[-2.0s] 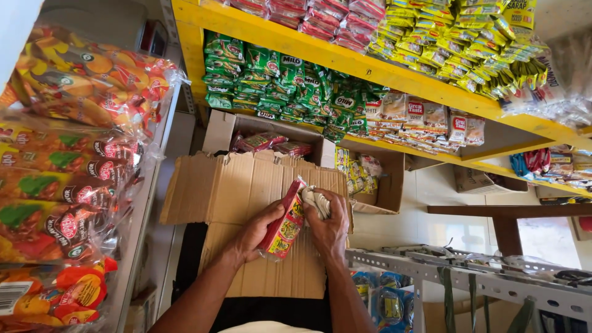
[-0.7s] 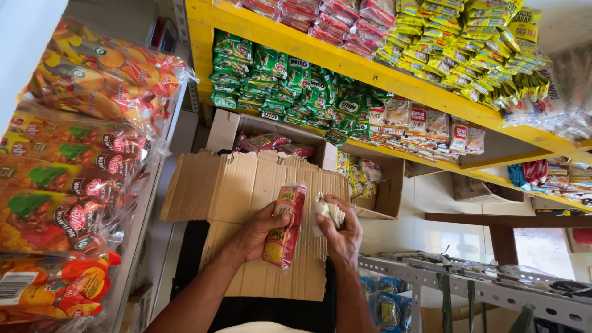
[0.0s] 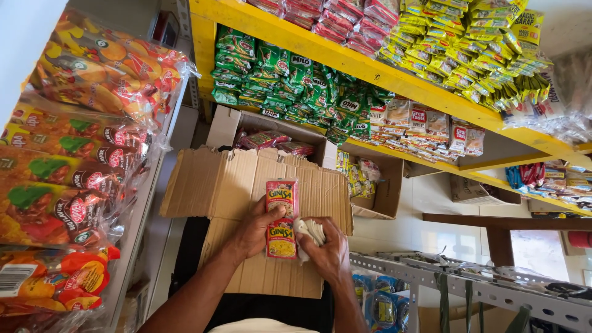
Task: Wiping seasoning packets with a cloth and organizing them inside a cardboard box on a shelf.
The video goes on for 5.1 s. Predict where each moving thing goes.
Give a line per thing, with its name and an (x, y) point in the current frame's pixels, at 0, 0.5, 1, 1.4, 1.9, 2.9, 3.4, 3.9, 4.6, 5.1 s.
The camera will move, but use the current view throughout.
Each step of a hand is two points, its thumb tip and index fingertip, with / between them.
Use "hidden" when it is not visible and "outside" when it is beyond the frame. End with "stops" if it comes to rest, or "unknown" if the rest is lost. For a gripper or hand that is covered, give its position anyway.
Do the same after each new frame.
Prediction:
crumpled white cloth: (309, 234) (309, 237) (315, 209) (319, 226) (312, 222) (311, 210) (321, 206) (309, 224) (319, 238) (307, 217)
right hand: (300, 238)/(305, 225) (301, 239)/(307, 225) (303, 209)/(310, 195) (331, 220)/(323, 208) (306, 226)/(311, 208) (298, 209)/(310, 192) (315, 202)/(324, 195) (298, 224)/(307, 216) (309, 242)/(314, 228) (302, 219)/(303, 207)

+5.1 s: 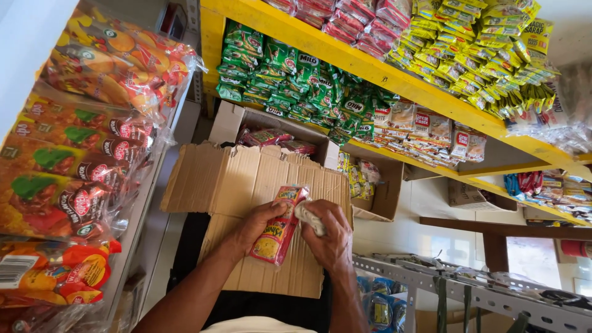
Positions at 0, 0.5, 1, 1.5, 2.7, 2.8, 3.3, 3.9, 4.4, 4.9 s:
red and yellow Ginisa seasoning pack: (279, 224) (278, 221) (285, 235) (280, 220) (281, 218) (280, 216) (281, 220) (282, 216) (275, 210) (280, 214)
crumpled white cloth: (309, 216) (304, 262) (320, 212) (280, 243) (281, 240) (280, 249) (302, 225) (283, 231) (288, 249) (294, 234)
left hand: (283, 208)/(288, 209) (278, 204)/(293, 202) (284, 209)/(302, 204) (274, 199)/(297, 209) (274, 200)/(293, 208) (271, 198)/(291, 204) (274, 201)/(289, 204) (275, 201)/(291, 204) (260, 192)/(280, 193) (270, 196)/(289, 199)
right hand: (304, 218)/(305, 207) (305, 272)/(296, 251) (315, 220)/(323, 201) (281, 254)/(278, 234) (278, 246)/(278, 229) (280, 259)/(277, 240) (301, 232)/(304, 216) (280, 238)/(282, 221) (291, 260)/(284, 242) (292, 244)/(294, 224)

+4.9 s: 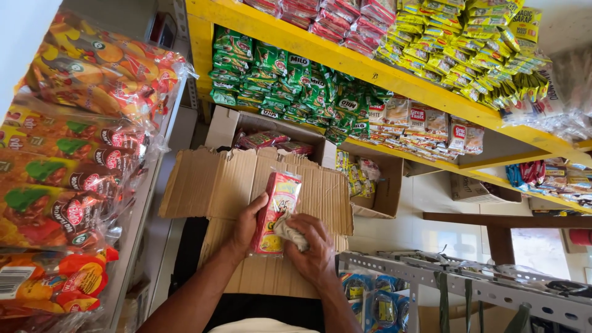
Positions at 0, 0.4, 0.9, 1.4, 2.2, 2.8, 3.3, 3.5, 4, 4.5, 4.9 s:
red and yellow Ginisa seasoning pack: (277, 214) (275, 213) (280, 225) (274, 214) (276, 212) (275, 214) (278, 218) (279, 220) (277, 216) (278, 218) (278, 224)
crumpled white cloth: (290, 232) (292, 239) (299, 221) (284, 253) (290, 249) (284, 241) (307, 224) (302, 221) (283, 250) (314, 220) (302, 210)
left hand: (265, 196)/(286, 199) (265, 197)/(287, 192) (278, 209)/(294, 208) (263, 197)/(283, 196) (265, 197)/(287, 200) (265, 197)/(289, 203) (271, 201)/(287, 206) (273, 204)/(287, 207) (268, 201)/(289, 202) (267, 202)/(284, 205) (272, 208)/(286, 208)
right hand: (289, 242)/(289, 223) (287, 248)/(292, 229) (296, 226)/(301, 212) (284, 265)/(280, 243) (288, 261)/(285, 239) (284, 252)/(282, 232) (299, 229)/(308, 213) (293, 227)/(303, 209) (282, 262)/(280, 241) (308, 224)/(317, 210) (296, 211)/(304, 198)

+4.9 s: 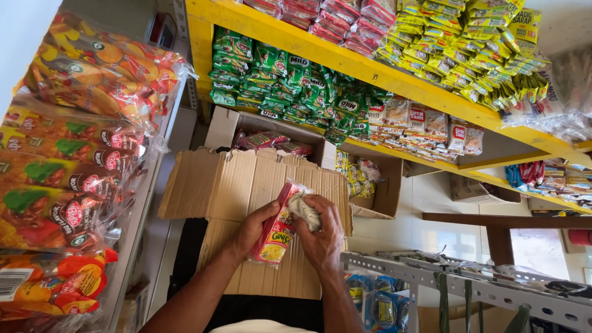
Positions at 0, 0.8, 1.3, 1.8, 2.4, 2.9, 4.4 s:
red and yellow Ginisa seasoning pack: (280, 225) (276, 215) (283, 222) (273, 211) (280, 219) (280, 220) (267, 207)
crumpled white cloth: (304, 211) (294, 244) (315, 214) (307, 236) (312, 224) (317, 218) (303, 237)
left hand: (274, 209)/(288, 208) (265, 198)/(289, 199) (273, 204)/(285, 203) (257, 195)/(268, 192) (280, 209)/(284, 203) (281, 210)/(286, 202) (262, 197)/(271, 193)
right hand: (299, 211)/(307, 198) (288, 254)/(291, 235) (302, 218)/(313, 206) (297, 243)/(301, 226) (302, 224)/(312, 209) (311, 215)/(319, 204) (298, 249)/(297, 229)

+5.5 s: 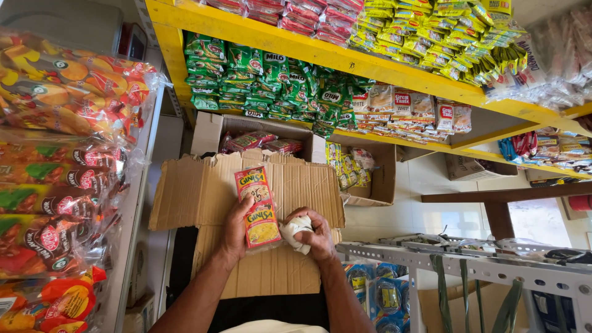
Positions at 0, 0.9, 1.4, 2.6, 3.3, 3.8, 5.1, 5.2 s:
red and yellow Ginisa seasoning pack: (257, 207) (262, 209) (273, 219) (270, 216) (261, 209) (269, 217) stops
crumpled white cloth: (297, 232) (297, 229) (306, 208) (301, 214) (302, 221) (301, 216) (298, 230) (299, 230)
left hand: (251, 194)/(257, 188) (257, 199)/(261, 194) (272, 208)/(274, 200) (269, 206)/(271, 198) (256, 198)/(259, 192) (267, 206)/(270, 200) (263, 202)/(262, 194) (267, 200)/(261, 190)
right hand: (296, 242)/(291, 222) (291, 235)/(290, 217) (303, 204)/(309, 195) (294, 212)/(301, 199) (301, 220)/(299, 203) (296, 215)/(302, 201) (300, 233)/(294, 217) (303, 232)/(294, 216)

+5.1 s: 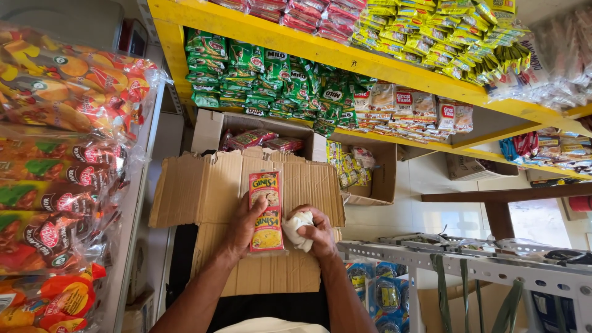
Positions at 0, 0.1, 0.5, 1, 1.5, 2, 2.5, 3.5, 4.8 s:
red and yellow Ginisa seasoning pack: (265, 212) (267, 213) (276, 223) (271, 220) (278, 220) (268, 217) stops
crumpled white cloth: (299, 229) (300, 229) (314, 207) (298, 220) (305, 219) (292, 228) (300, 209) (289, 223) (283, 228)
left hand: (264, 201)/(263, 193) (268, 199)/(262, 188) (282, 217)/(281, 192) (274, 207)/(277, 189) (279, 215)/(285, 191) (268, 198)/(279, 192) (268, 206)/(277, 200) (262, 199)/(272, 196) (269, 203)/(277, 199)
right hand: (300, 232)/(294, 216) (304, 232)/(295, 215) (320, 201)/(319, 195) (293, 222)/(296, 203) (307, 221)/(307, 203) (282, 237)/(284, 219) (285, 216)/(296, 198) (279, 233)/(282, 217) (271, 238)/(274, 222)

